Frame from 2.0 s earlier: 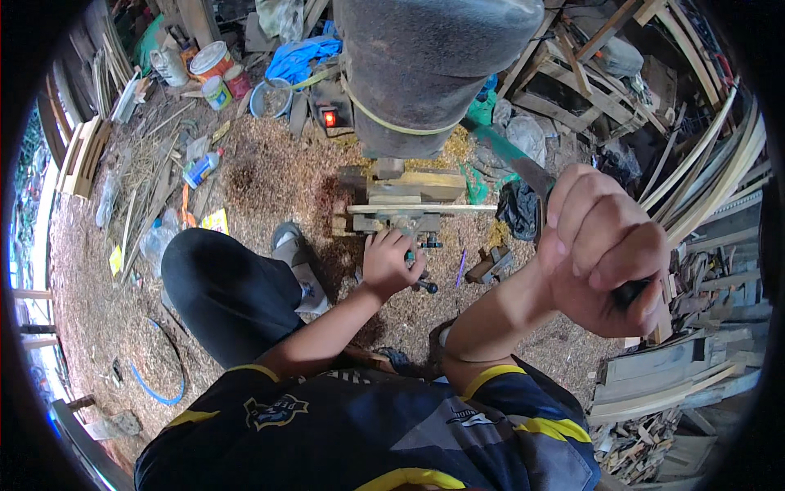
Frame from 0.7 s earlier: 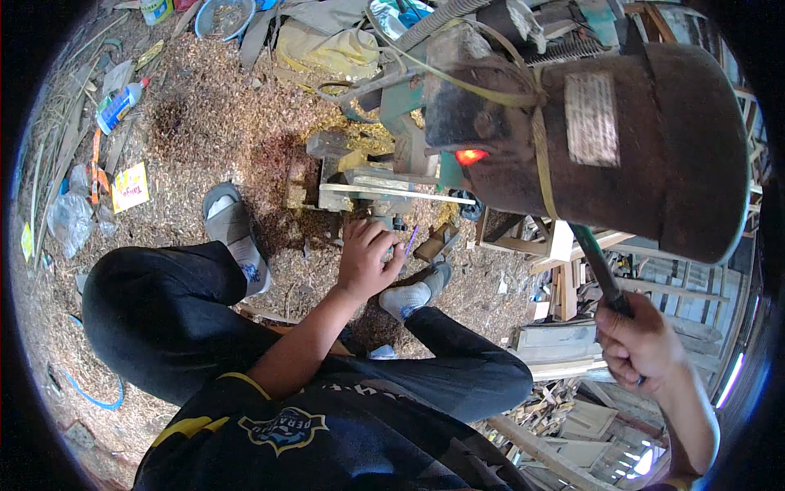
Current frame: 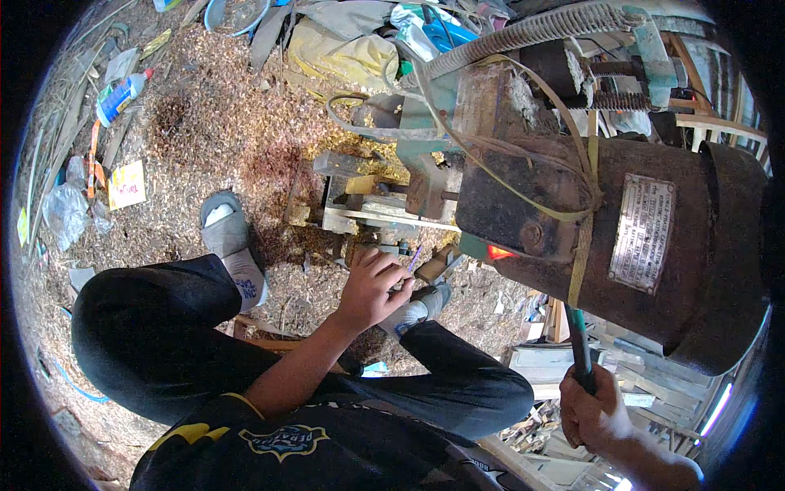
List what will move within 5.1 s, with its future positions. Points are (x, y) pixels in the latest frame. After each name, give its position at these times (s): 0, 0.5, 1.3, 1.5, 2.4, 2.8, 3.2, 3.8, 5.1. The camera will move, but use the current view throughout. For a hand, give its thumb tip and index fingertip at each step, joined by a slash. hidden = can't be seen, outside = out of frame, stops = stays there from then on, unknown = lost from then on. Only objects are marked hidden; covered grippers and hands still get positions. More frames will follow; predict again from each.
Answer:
green machine lever with black grip: (580, 350) (538, 337) (507, 323) (513, 336) hidden hidden hidden hidden (704, 83)
black handwheel with crank: (393, 296) (393, 296) (393, 296) (393, 296) (393, 296) (393, 296) (389, 271) (391, 269) (396, 300)
left hand: (410, 285)/(405, 279) (409, 283)/(404, 278) (402, 269)/(394, 265) (399, 266)/(393, 264) (396, 261)/(391, 261) (397, 262)/(391, 262) (399, 264)/(393, 262) (397, 263)/(391, 262) (378, 259)/(368, 261)
right hand: (562, 381)/(571, 397) (519, 376)/(523, 379) (493, 360)/(493, 343) (510, 371)/(529, 335) (656, 123)/(646, 107) (477, 237)/(468, 238) (387, 264)/(376, 272) (388, 267)/(382, 275) unknown

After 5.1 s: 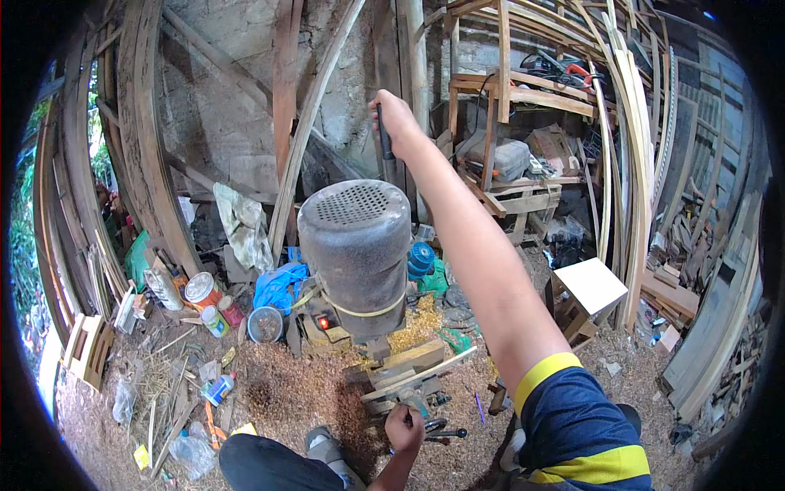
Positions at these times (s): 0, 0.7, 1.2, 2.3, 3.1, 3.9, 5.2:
green machine lever with black grip: (388, 150) (415, 226) (440, 294) (467, 335) (488, 353) (481, 402) (453, 383)
right hand: (375, 91)/(367, 110) (430, 139)/(416, 166) (515, 288)/(511, 298) (483, 359)/(478, 334) (490, 389)/(504, 384) (484, 410)/(485, 403) (462, 422)/(470, 405)

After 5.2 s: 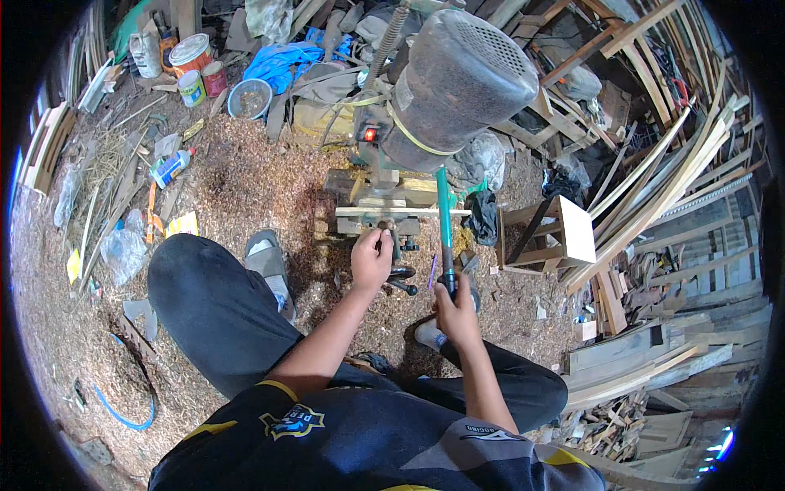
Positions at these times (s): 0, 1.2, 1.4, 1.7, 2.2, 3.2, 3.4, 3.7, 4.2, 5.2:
green machine lever with black grip: (446, 239) hidden hidden hidden hidden hidden hidden hidden hidden (580, 43)
right hand: (437, 286)/(449, 272) outside (570, 5)/(556, 3) (491, 169)/(486, 180) (392, 291)/(402, 285) (385, 287)/(394, 288) (384, 287)/(393, 291) (385, 287)/(394, 291) (416, 265)/(422, 271) outside

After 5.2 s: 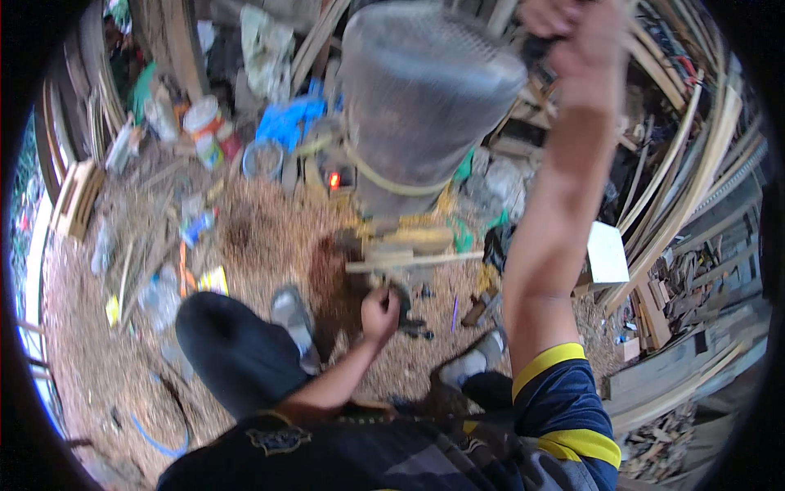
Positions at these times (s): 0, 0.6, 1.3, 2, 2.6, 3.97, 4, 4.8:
green machine lever with black grip: (530, 55) (458, 276) (472, 296) (455, 316) (456, 298) (545, 104) (548, 103) hidden
right hand: outside (522, 342)/(462, 328) (479, 311)/(478, 351) (467, 319)/(450, 314) (458, 320)/(457, 309) (556, 181)/(546, 141) (570, 151)/(551, 111) (508, 65)/(498, 58)

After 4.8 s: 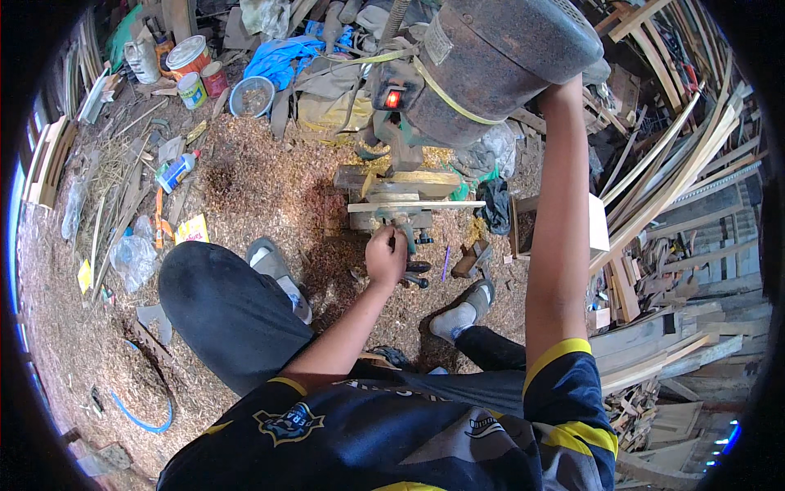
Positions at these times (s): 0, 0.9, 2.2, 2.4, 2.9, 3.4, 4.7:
green machine lever with black grip: hidden hidden outside outside (616, 92) (505, 215) (468, 250)
left hand: (396, 230)/(391, 239) (396, 232)/(397, 240) (392, 233)/(390, 240) (393, 235)/(392, 242) (395, 234)/(393, 242) (397, 235)/(398, 245) (407, 237)/(403, 250)
right hand: (549, 29)/(536, 21) (409, 280)/(416, 274) outside outside (685, 73)/(670, 70) (542, 268)/(505, 241) (466, 261)/(461, 294)

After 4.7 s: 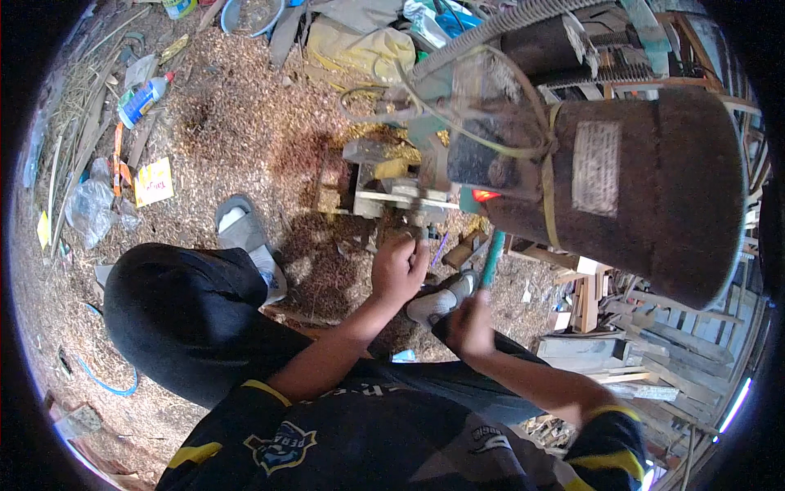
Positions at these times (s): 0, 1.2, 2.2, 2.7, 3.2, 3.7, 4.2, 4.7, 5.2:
green machine lever with black grip: (487, 280) (521, 295) hidden hidden (762, 258) (762, 258) (762, 258) (702, 291) (549, 302)
black handwheel with crank: (419, 274) (419, 274) (419, 274) (401, 248) (406, 243) (397, 250) (419, 274) stops
left hand: (424, 245)/(415, 257) (419, 235)/(414, 240) (409, 229)/(405, 235) (414, 233)/(412, 239) (418, 234)/(414, 241) (420, 234)/(416, 239) (407, 233)/(404, 240) (419, 236)/(415, 241) (415, 236)/(410, 242)
right hand: (479, 287)/(463, 315) (514, 322)/(526, 293) (628, 157)/(628, 142) (392, 271)/(411, 253) (395, 265)/(408, 249) (418, 258)/(421, 251) (761, 230)/(750, 204) unknown

